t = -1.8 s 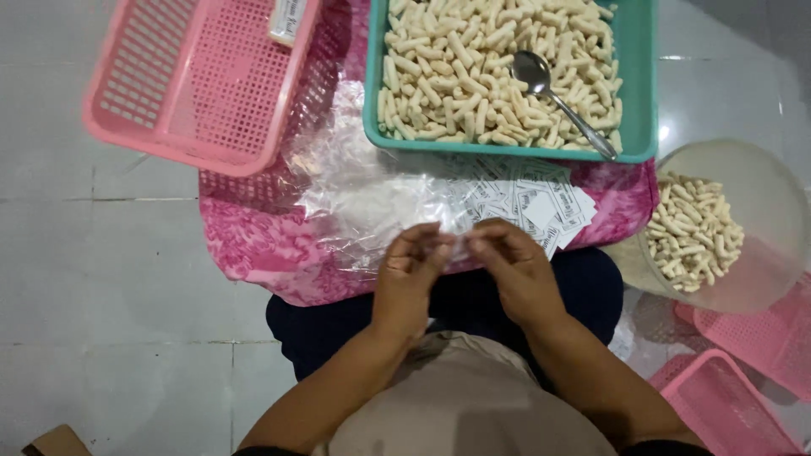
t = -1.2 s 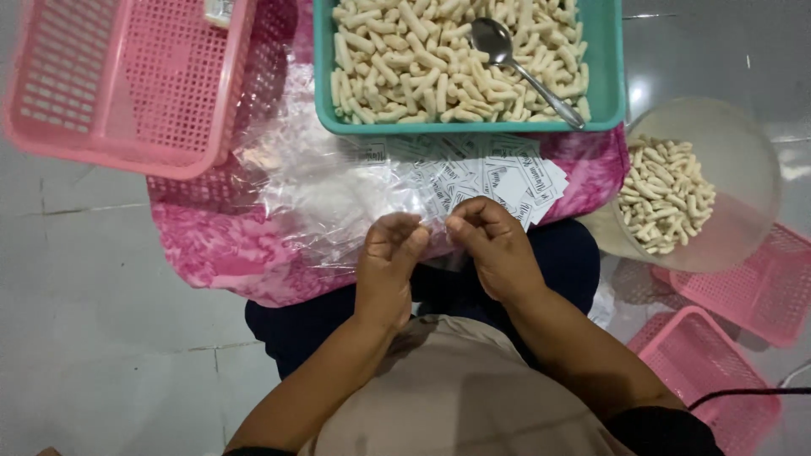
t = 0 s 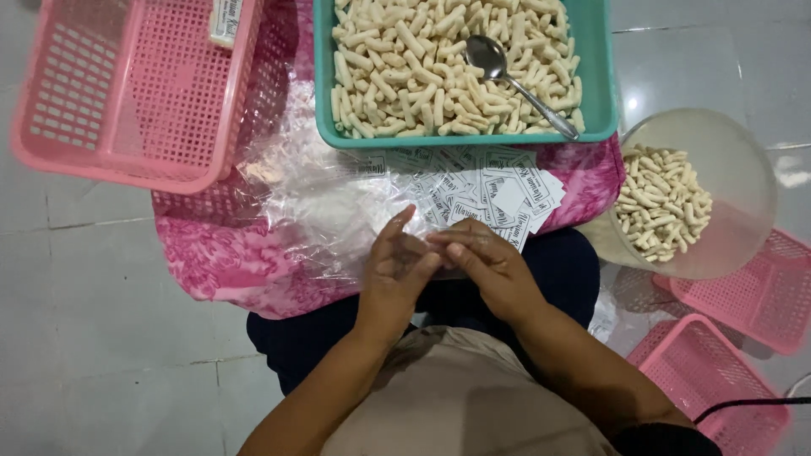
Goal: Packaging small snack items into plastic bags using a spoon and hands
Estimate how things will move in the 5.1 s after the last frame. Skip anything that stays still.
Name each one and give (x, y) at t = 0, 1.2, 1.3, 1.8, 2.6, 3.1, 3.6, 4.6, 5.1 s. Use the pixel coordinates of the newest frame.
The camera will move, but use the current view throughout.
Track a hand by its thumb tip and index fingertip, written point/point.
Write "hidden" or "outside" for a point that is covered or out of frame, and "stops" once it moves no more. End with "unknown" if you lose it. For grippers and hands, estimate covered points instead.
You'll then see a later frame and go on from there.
metal spoon: (514, 84) (514, 84) (514, 84) (514, 84) (514, 84) (524, 101) (578, 58) (617, 84) (542, 79)
small clear plastic bag: (428, 247) (458, 209) (440, 230) (422, 240) (433, 188) (387, 130) (375, 112) (381, 83) (390, 69)
left hand: (443, 258)/(410, 210) (397, 233)/(397, 191) (405, 245)/(397, 182) (383, 203)/(386, 174) (405, 165)/(420, 127) (326, 90)/(350, 82) (315, 78)/(336, 76) (320, 48)/(338, 47) (325, 35)/(341, 37)
right hand: (450, 249)/(430, 236) (482, 223)/(467, 202) (472, 224)/(438, 228) (429, 254)/(436, 244) (468, 212)/(438, 193) (560, 131)/(563, 112) (610, 79)/(621, 73) (662, 63)/(673, 52) (588, 64)/(592, 53)

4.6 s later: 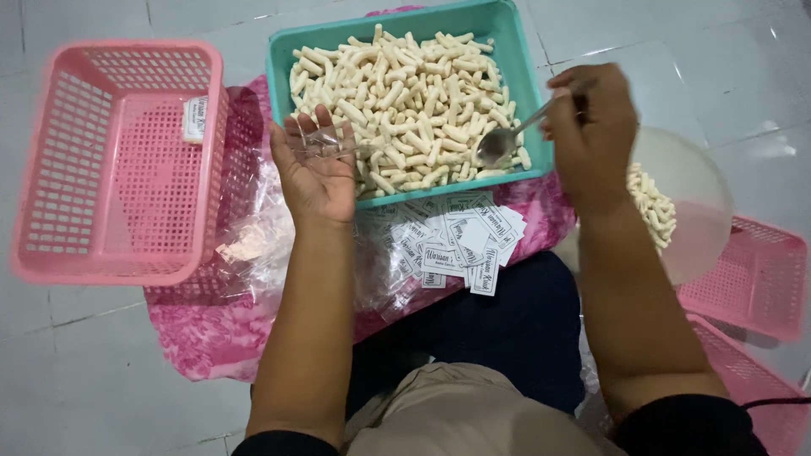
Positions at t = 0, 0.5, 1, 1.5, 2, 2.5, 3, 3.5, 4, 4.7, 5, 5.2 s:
metal spoon: (530, 120) (478, 120) (500, 80) (447, 82) (510, 44) (472, 105) (503, 50) (445, 62) (512, 81) (497, 78) (482, 47) (430, 62)
small clear plastic bag: (332, 148) (341, 134) (334, 125) (356, 125) (356, 103) (352, 120) (357, 113) (363, 106) (353, 108) (355, 115) (361, 113) (371, 109)
left hand: (271, 130)/(289, 125) (278, 117)/(294, 115) (279, 120)/(287, 105) (318, 116)/(317, 105) (309, 107)/(311, 94) (306, 115)/(299, 98) (313, 113)/(302, 89) (314, 109)/(318, 90) (298, 109)/(301, 90) (302, 114)/(305, 96) (307, 113)/(313, 92) (316, 115)/(320, 88)
right hand: (562, 98)/(566, 89) (513, 102)/(515, 92) (558, 53)/(559, 35) (494, 44)/(499, 29) (565, 31)/(575, 4) (504, 86)/(502, 71) (569, 16)/outside (470, 52)/(477, 30) (538, 47)/(534, 36) (548, 51)/(545, 37) outside (454, 28)/(451, 7)

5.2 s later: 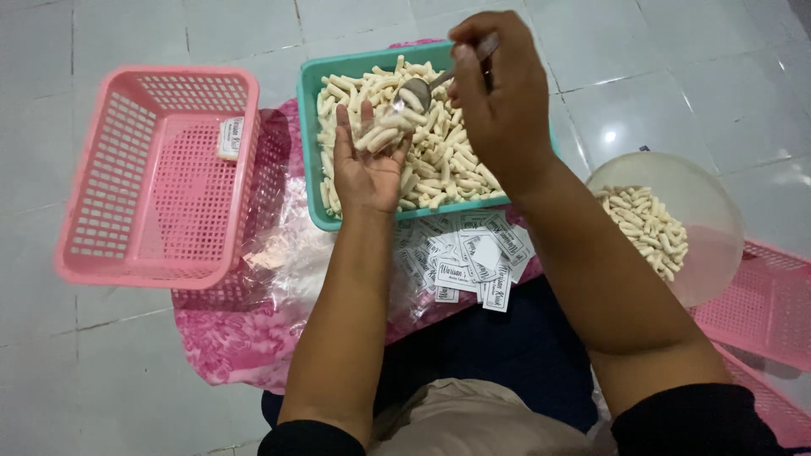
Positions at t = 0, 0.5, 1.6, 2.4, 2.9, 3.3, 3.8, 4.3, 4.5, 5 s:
metal spoon: (441, 79) (510, 54) (519, 80) (457, 97) (494, 157) (470, 162) stops
small clear plastic bag: (385, 128) (375, 125) (371, 136) (385, 133) (386, 159) (409, 170) (443, 110) (422, 150) (413, 167) (424, 154)
left hand: (335, 132)/(340, 109) (324, 131)/(333, 106) (322, 139)/(330, 113) (334, 141)/(340, 115) (330, 167)/(338, 141) (357, 173)/(362, 147) (382, 184)/(391, 160) (375, 188)/(384, 167) (397, 194)/(388, 163) (405, 205)/(396, 175)
right hand: (461, 53)/(459, 36) (565, 34)/(574, 18) (570, 52)/(571, 39) (475, 93)/(480, 77) (510, 164)/(525, 146) (418, 187)/(433, 170) (472, 113)/(482, 104) (465, 153)/(462, 143) (443, 183)/(443, 176) (461, 155)/(457, 149)

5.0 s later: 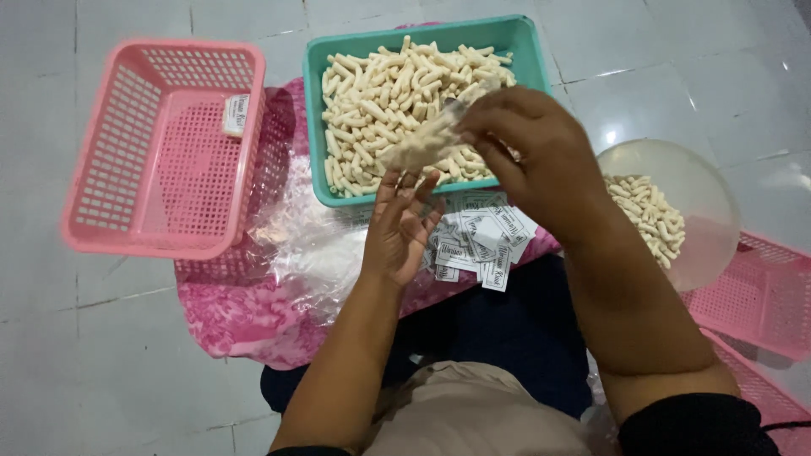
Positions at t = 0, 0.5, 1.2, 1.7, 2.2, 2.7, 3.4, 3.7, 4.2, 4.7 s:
metal spoon: (487, 142) (487, 142) (487, 142) (498, 111) (493, 122) (521, 94) hidden hidden hidden hidden
small clear plastic bag: (431, 139) (415, 171) (369, 176) (367, 184) (375, 183) (376, 186) (404, 161) (406, 157) (407, 156) (407, 168)
left hand: (410, 192)/(401, 162) (379, 197)/(369, 161) (358, 196)/(346, 167) (355, 203)/(350, 164) (359, 201)/(360, 169) (363, 197)/(364, 168) (391, 178)/(390, 148) (393, 175)/(391, 142) (400, 179)/(392, 141) (395, 188)/(399, 148)
right hand: (469, 139)/(466, 133) (451, 166)/(451, 157) (504, 146)/(505, 134) (530, 112)/(545, 79) (525, 104)/(523, 95) (575, 71)/(579, 61) (511, 72)/(518, 55) (510, 77)/(520, 65) (563, 69)/(569, 60) (597, 94)/(586, 85)

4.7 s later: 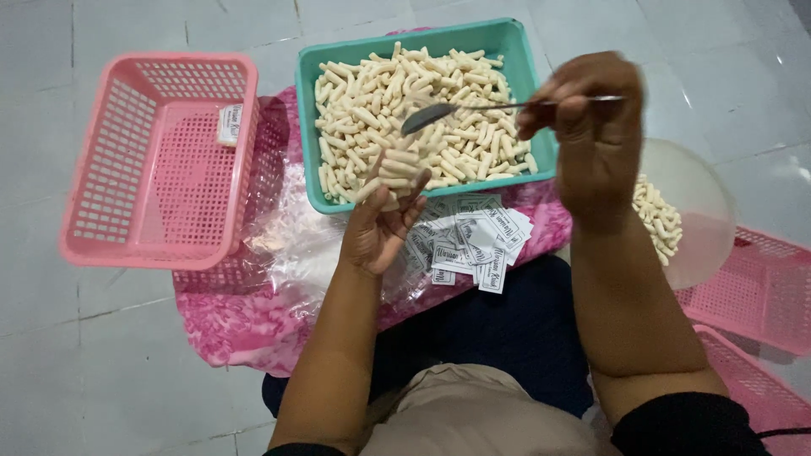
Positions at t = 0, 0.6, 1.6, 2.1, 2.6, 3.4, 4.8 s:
metal spoon: (497, 106) (480, 123) (476, 136) (511, 136) (477, 143) (485, 142) (520, 144)
small clear plastic bag: (398, 171) (398, 174) (408, 181) (409, 183) (410, 183) (410, 194) (415, 200)
left hand: (385, 192)/(390, 151) (401, 198)/(404, 157) (402, 195)/(416, 171) (396, 194)/(405, 161) (399, 195)/(414, 173) (407, 206)/(425, 180) (408, 202)/(423, 187)
right hand: (577, 97)/(567, 87) (571, 106)/(568, 107) (556, 106)/(548, 118) (600, 99)/(583, 104) (565, 105)/(550, 119) (581, 107)/(560, 121) (626, 101)/(596, 113)

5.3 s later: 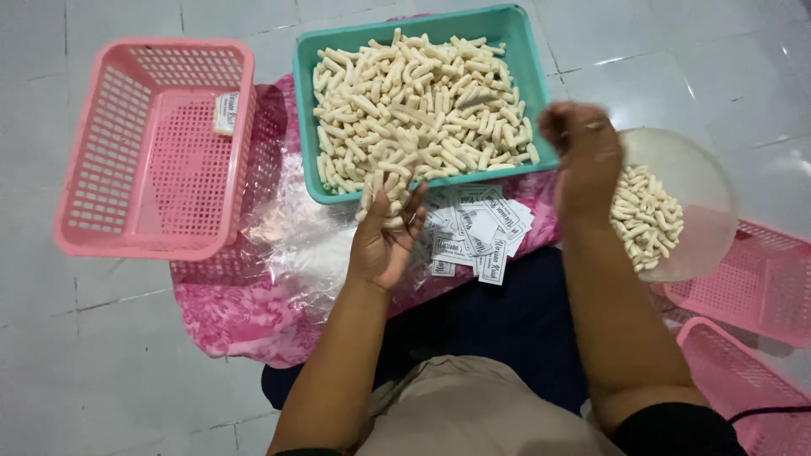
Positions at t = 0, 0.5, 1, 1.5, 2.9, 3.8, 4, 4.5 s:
metal spoon: (517, 109) (472, 133) stops
small clear plastic bag: (389, 189) (424, 216) (427, 225) (424, 241) (419, 253) (426, 255) (423, 256) (423, 287)
left hand: (381, 195)/(396, 174) (427, 221)/(423, 192) (426, 237)/(418, 213) (422, 248)/(413, 223) (422, 255)/(410, 238) (416, 258)/(418, 234) (414, 254)/(413, 230) (437, 306)/(435, 275)
right hand: (575, 105)/(563, 116) (440, 221)/(443, 190) (433, 246)/(431, 214) (428, 259)/(445, 245) (431, 247)/(425, 230) (433, 230)/(431, 219) (425, 244)/(425, 233) (438, 276)/(436, 249)

